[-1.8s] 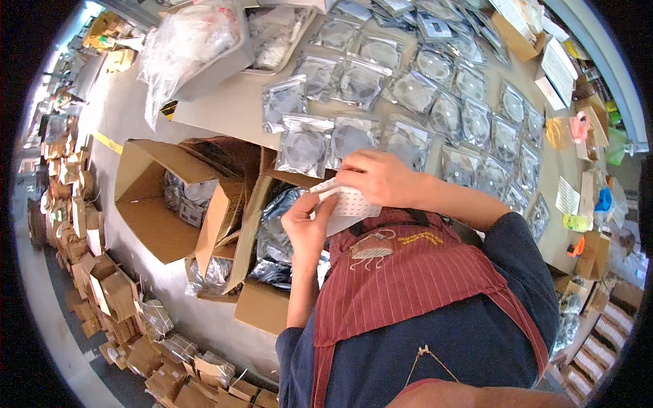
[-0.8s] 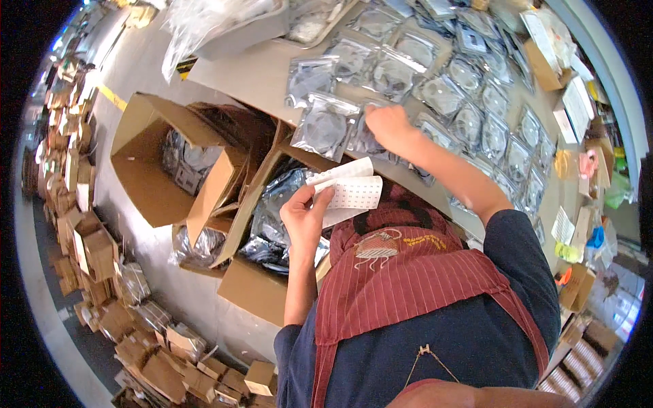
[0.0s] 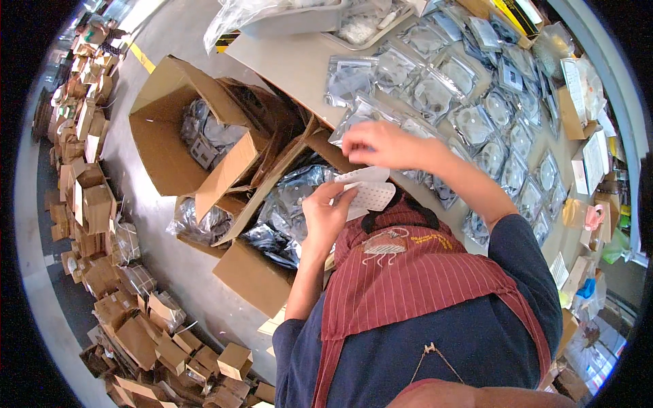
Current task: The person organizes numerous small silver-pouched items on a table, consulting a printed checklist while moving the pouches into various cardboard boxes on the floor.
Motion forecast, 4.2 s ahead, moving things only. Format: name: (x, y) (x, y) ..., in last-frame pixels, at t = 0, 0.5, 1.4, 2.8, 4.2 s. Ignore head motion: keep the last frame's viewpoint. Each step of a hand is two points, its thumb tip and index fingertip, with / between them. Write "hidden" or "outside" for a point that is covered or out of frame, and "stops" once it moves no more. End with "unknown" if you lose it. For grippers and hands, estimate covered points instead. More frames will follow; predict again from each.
white sheet of small round stickers: (365, 192) (374, 194) (364, 181) (405, 169) (420, 151)
left hand: (353, 193)/(348, 186) (363, 186)/(359, 179) (348, 176)/(346, 173) (392, 164)/(386, 157) (398, 151)/(404, 143)
right hand: (356, 157)/(355, 147) (364, 170)/(363, 165) (363, 67)/(366, 64) (405, 125)/(408, 116) (427, 138)/(413, 134)

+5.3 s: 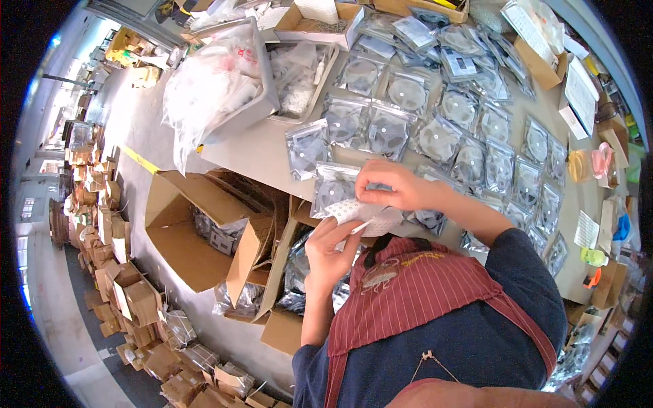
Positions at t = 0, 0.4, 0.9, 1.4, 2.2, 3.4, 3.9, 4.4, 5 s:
white sheet of small round stickers: (362, 215) (353, 203) (350, 215) (386, 243) (484, 261) (484, 257) (496, 252) (499, 246) (516, 231)
left hand: (357, 230)/(357, 221) (344, 224)/(340, 215) (338, 230)/(334, 222) (366, 236)/(363, 234) (477, 246)/(471, 234) (486, 234)/(482, 227) (495, 236)/(490, 228) (498, 233)/(493, 225) (514, 219)/(506, 213)
right hand: (365, 195)/(365, 190) (360, 72)/(358, 65) (366, 138)/(360, 135) (403, 238)/(400, 219) (511, 250)/(512, 241) (553, 257)/(554, 256) (529, 247)/(532, 242) (548, 209)/(550, 198) (534, 220)/(538, 213)

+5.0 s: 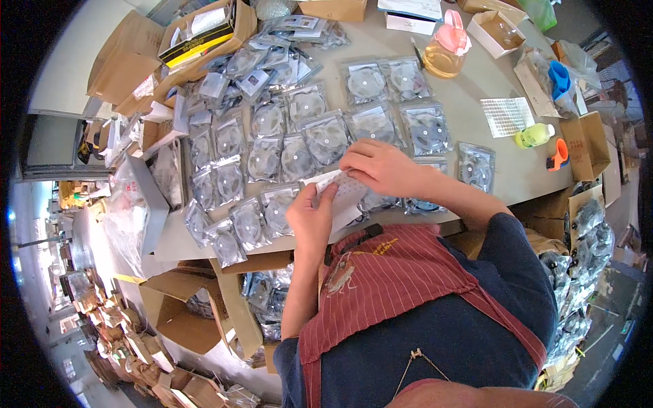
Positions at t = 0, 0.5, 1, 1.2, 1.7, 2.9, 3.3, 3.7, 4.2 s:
white sheet of small round stickers: (340, 197) (344, 195) (324, 186) (327, 188) (317, 204) (333, 225) (308, 239) (298, 243) (299, 245)
left hand: (332, 187)/(326, 186) (324, 173)/(323, 173) (302, 180)/(301, 176) (301, 181)/(301, 177) (294, 199)/(296, 196) (324, 209)/(323, 223) (276, 236)/(283, 233) (274, 245)/(280, 240) (274, 246)/(280, 245)
right hand: (353, 173)/(349, 165) (363, 170)/(355, 166) (417, 78)/(417, 76) (382, 81)/(380, 78) (383, 119)/(377, 109) (339, 208)/(327, 206) (394, 179)/(397, 176) (361, 192)/(358, 185) (342, 137)/(335, 127)

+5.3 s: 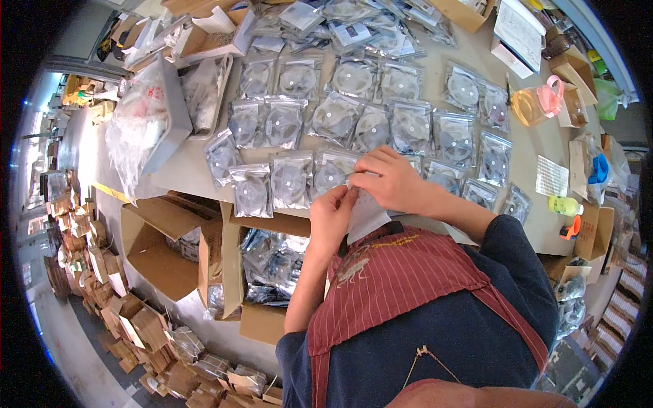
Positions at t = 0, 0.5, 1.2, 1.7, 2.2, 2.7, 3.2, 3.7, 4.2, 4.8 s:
white sheet of small round stickers: (365, 212) (355, 195) (366, 184) (368, 221) (377, 222) (382, 221) (367, 221) (338, 218) (311, 213) (299, 231)
left hand: (352, 191)/(346, 199) (331, 190)/(328, 199) (341, 187)/(339, 200) (351, 204)/(344, 197) (353, 201)/(347, 204) (364, 207)/(358, 198) (353, 211)/(345, 201) (313, 200)/(310, 195) (279, 198)/(278, 193) (268, 219)/(268, 215)
right hand: (363, 180)/(361, 177) (392, 129)/(395, 120) (418, 147)/(422, 131) (384, 205)/(378, 180) (403, 197)/(404, 190) (402, 200)/(405, 197) (390, 196)/(391, 189) (382, 146)/(379, 142) (399, 82)/(401, 77) (346, 111)/(341, 99)

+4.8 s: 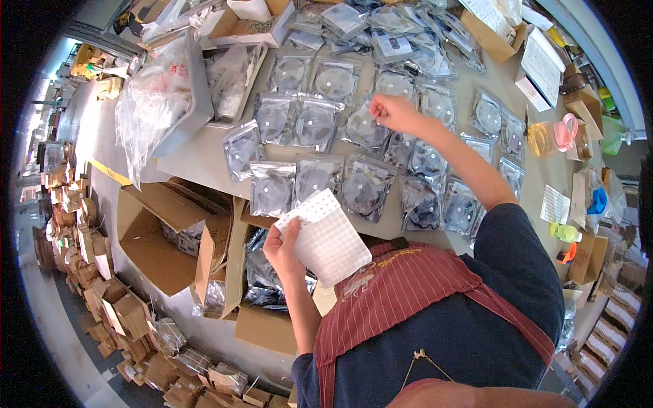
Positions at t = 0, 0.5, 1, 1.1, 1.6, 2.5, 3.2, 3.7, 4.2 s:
white sheet of small round stickers: (325, 237) (325, 246) (311, 245) (315, 250) (303, 266) (294, 259) (307, 246) (310, 254) (316, 240)
left hand: (294, 221)/(293, 216) (298, 229)/(295, 226) (301, 232)/(293, 226) (302, 235)/(296, 229) (279, 252)/(280, 247) (270, 245)/(272, 242) (282, 238)/(282, 239) (284, 231)/(288, 242) (275, 219)/(288, 230)
right hand: (379, 121)/(376, 108) (359, 146)/(361, 134) (317, 227)/(311, 222) (319, 228)/(312, 224) (356, 207)/(356, 200) (334, 156)/(333, 148) (309, 172)/(307, 160) (294, 228)/(288, 221) (308, 209)/(300, 205)

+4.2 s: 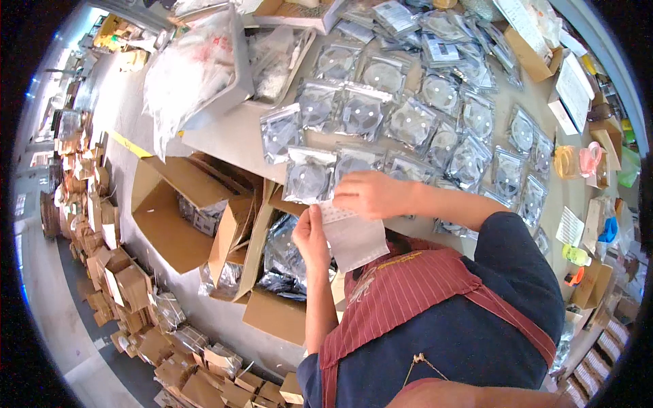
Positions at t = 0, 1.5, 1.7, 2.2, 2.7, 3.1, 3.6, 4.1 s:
white sheet of small round stickers: (353, 233) (328, 228) (332, 233) (326, 231) (326, 237) (332, 237) (329, 235) (322, 237)
left hand: (313, 207)/(324, 219) (311, 216)/(309, 219) (311, 219)/(310, 223) (295, 232)/(298, 233) (298, 237)/(300, 238) (298, 239)/(301, 240) (302, 238)/(303, 239) (302, 244)/(304, 245)
right hand: (350, 201)/(342, 196) (313, 205)/(308, 198) (312, 212)/(307, 208) (301, 161)/(302, 156) (332, 101)/(335, 99) (331, 102)/(336, 98) (300, 129)/(297, 123) (302, 205)/(298, 196)

